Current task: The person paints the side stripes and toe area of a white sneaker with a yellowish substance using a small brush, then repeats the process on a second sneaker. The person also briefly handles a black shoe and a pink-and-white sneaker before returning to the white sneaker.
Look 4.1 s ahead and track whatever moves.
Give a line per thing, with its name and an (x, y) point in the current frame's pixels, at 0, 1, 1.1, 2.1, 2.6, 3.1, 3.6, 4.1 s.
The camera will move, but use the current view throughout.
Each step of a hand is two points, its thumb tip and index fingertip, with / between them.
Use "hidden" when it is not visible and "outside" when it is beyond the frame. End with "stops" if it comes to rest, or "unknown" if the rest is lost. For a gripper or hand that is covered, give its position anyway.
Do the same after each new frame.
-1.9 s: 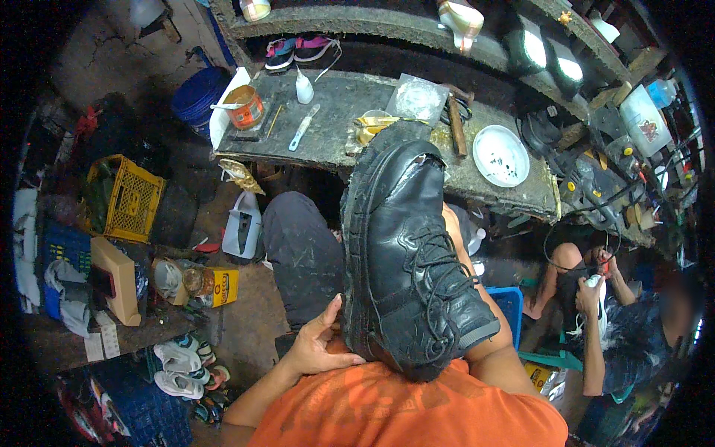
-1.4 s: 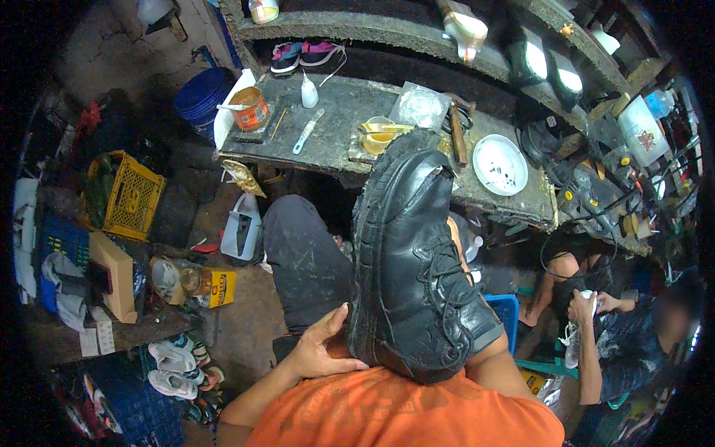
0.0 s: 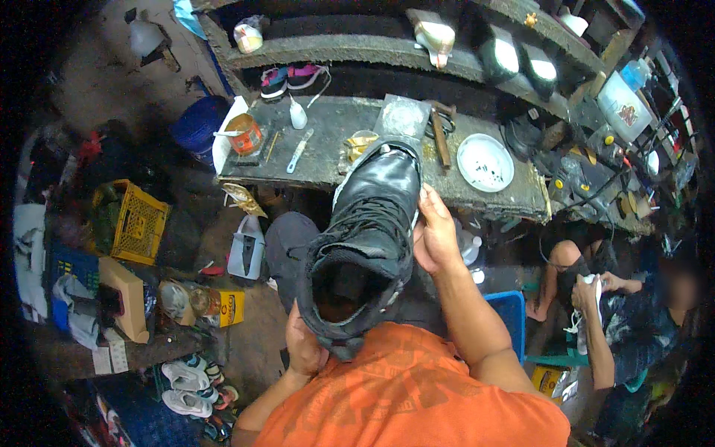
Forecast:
white sneaker with orange stripes: (249, 35) (249, 35) (249, 35) (249, 35) (249, 35) (249, 35) (248, 33) (298, 258)
right hand: (424, 191)/(411, 178) (432, 185)/(424, 170) (427, 185)/(419, 170) (430, 194)/(424, 187) (421, 200)/(416, 212) (275, 44)/(283, 47) (252, 40)/(262, 26) (361, 276)/(346, 262)

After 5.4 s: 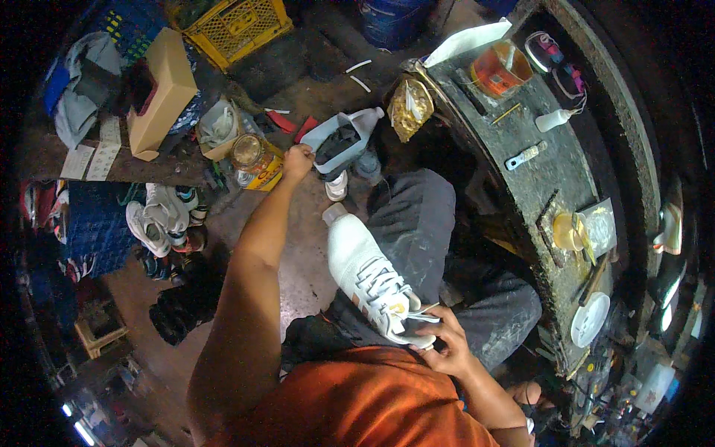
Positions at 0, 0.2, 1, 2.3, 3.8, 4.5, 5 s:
white sneaker with orange stripes: (375, 282) (379, 287) (367, 278) (393, 272) (390, 262) (413, 308) (421, 310)
yellow-green glue brush: (582, 238) (582, 238) (582, 238) (582, 238) (582, 238) (603, 237) (608, 235)
dark flat sole piece: (335, 144) (339, 142) (296, 118) (638, 138) hidden hidden hidden
left hand: (313, 154)/(310, 148) (327, 154)/(323, 149) (288, 129)/(280, 118) (645, 168)/(640, 111) (387, 244)/(408, 195) (426, 316)/(432, 233) (428, 339)/(441, 256)
right hand: (411, 348)/(418, 332) (415, 350)/(420, 334) (400, 340)/(403, 324) (403, 322)/(405, 304) (575, 281)/(568, 274) (601, 239)/(606, 232) (609, 237)/(611, 231)

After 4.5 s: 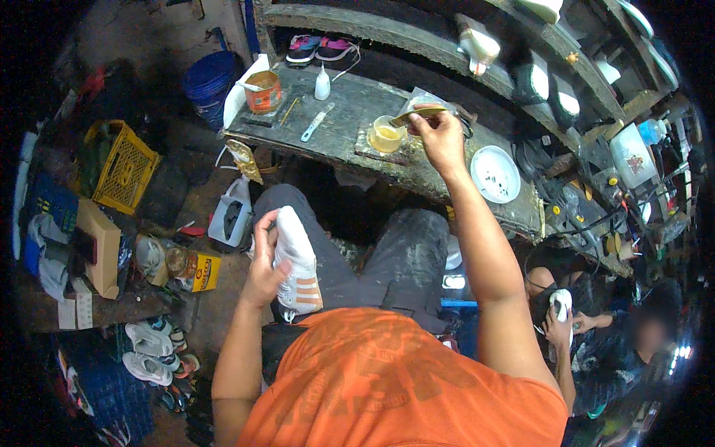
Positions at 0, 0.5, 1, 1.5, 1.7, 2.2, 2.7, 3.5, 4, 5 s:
white sneaker with orange stripes: (296, 266) (297, 261) (316, 256) (339, 253) (343, 255) (326, 255) (322, 253) (314, 252) (312, 248) (326, 260)
yellow-green glue brush: (418, 113) (421, 108) (417, 124) (412, 207) (411, 241) (442, 253) (450, 263) (457, 278) stops
left hand: (294, 259)/(276, 213) (312, 276)/(285, 220) (336, 286)/(307, 225) (352, 273)/(315, 241) (358, 276)/(321, 248) (333, 280)/(334, 277) (327, 274)/(338, 269) (312, 272)/(338, 258) (312, 271)/(337, 245) (312, 294)/(343, 244)
right hand: (415, 115)/(417, 108) (420, 108)/(423, 103) (413, 124)/(414, 123) (434, 197)/(422, 184) (427, 229)/(420, 211) (444, 261)/(452, 232) (451, 271)/(461, 246) (445, 287)/(467, 267) (433, 288)/(460, 271) (440, 289)/(463, 275)

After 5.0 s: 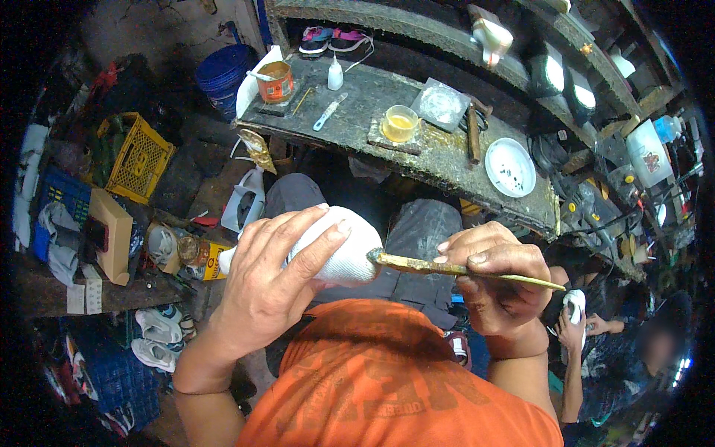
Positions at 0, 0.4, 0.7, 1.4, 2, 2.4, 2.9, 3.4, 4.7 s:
white sneaker with orange stripes: (330, 246) (334, 251) (338, 251) (339, 231) (347, 227) (340, 225) (347, 241) (345, 258) (351, 249)
yellow-green glue brush: (464, 270) (467, 270) (470, 263) (479, 215) (487, 229) (485, 240) (483, 237) (474, 209) (480, 211)
left hand: (316, 281)/(346, 228) (318, 285)/(344, 229) (322, 287)/(349, 226) (340, 262)/(342, 202) (347, 262)/(335, 217) (327, 261)/(337, 221) (331, 276)/(343, 223) (340, 283)/(342, 231) (364, 254)/(338, 194)
right hand: (446, 279)/(470, 264) (446, 278)/(471, 265) (450, 274)/(473, 260) (498, 218)/(503, 189) (493, 242)/(512, 214) (455, 252)/(478, 229) (457, 249)/(475, 223) (465, 225)/(469, 195) (461, 222)/(488, 199)

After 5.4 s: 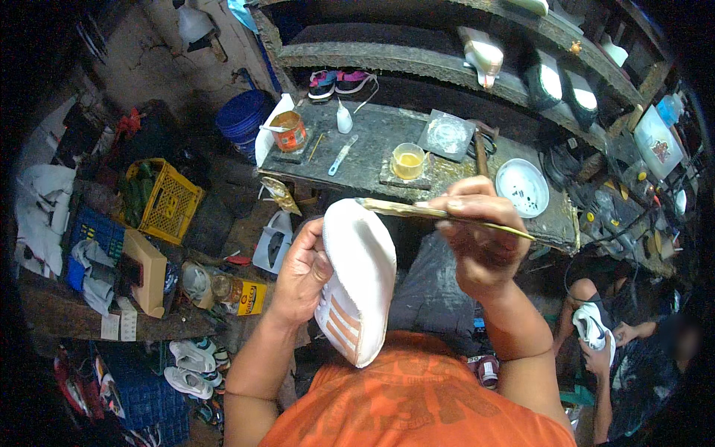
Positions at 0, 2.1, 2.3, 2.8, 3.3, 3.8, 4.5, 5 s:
white sneaker with orange stripes: (355, 282) (342, 269) (344, 272) (348, 277) (347, 277) (349, 274) (351, 268) (351, 266)
yellow-green glue brush: (445, 216) (434, 219) (440, 217) (448, 201) (450, 213) (453, 231) (449, 253) (441, 263)
left hand: (325, 261)/(339, 220) (338, 312)/(313, 252) (338, 320)/(315, 259) (339, 328)/(321, 266) (337, 329)/(318, 267) (341, 325)/(319, 261) (346, 317)/(319, 250) (346, 310)/(319, 241)
right hand: (429, 226)/(446, 208) (433, 221)/(445, 207) (438, 218)/(451, 205) (451, 201)/(459, 183) (451, 212)/(461, 196) (449, 232)/(460, 216) (442, 255)/(458, 237) (431, 270)/(448, 252)

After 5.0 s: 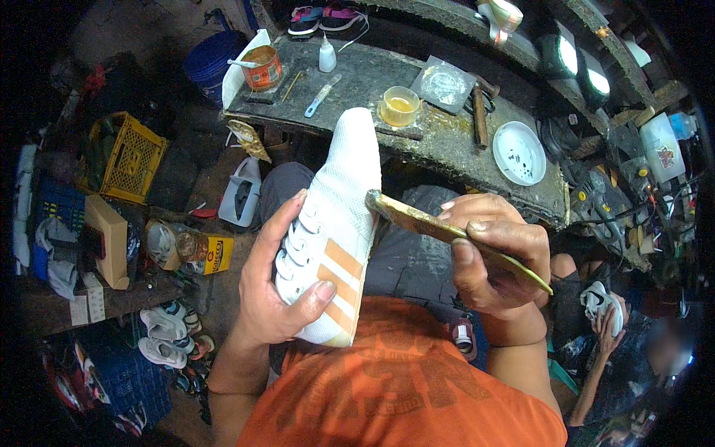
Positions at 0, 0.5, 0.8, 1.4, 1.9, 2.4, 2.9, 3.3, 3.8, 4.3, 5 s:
white sneaker with orange stripes: (334, 229) (331, 230) (328, 230) (324, 231) (324, 234) (293, 210) (276, 205) (289, 206) (301, 208) (315, 217) (316, 218)
yellow-green glue brush: (458, 236) (450, 247) (442, 256) (429, 274) (444, 258) (435, 91) (429, 90) (430, 117) (417, 207) (434, 200) (433, 221)
left hand: (330, 286)/(294, 197) (328, 279)/(296, 191) (324, 276)/(296, 190) (320, 269)/(293, 186) (313, 264)/(298, 185) (282, 251)/(266, 184) (238, 231)/(250, 194) (264, 220)/(261, 184) (285, 241)/(265, 184) (294, 261)/(277, 196) (295, 262)/(279, 194)
right hand: (441, 242)/(472, 225) (430, 252)/(458, 235) (425, 259)/(446, 246) (415, 287)/(430, 266) (428, 287)/(433, 261) (434, 94)/(434, 84) (434, 82)/(433, 78) (440, 108)/(429, 105) (433, 207)/(425, 182) (435, 208)/(437, 180) (432, 229)/(427, 201)

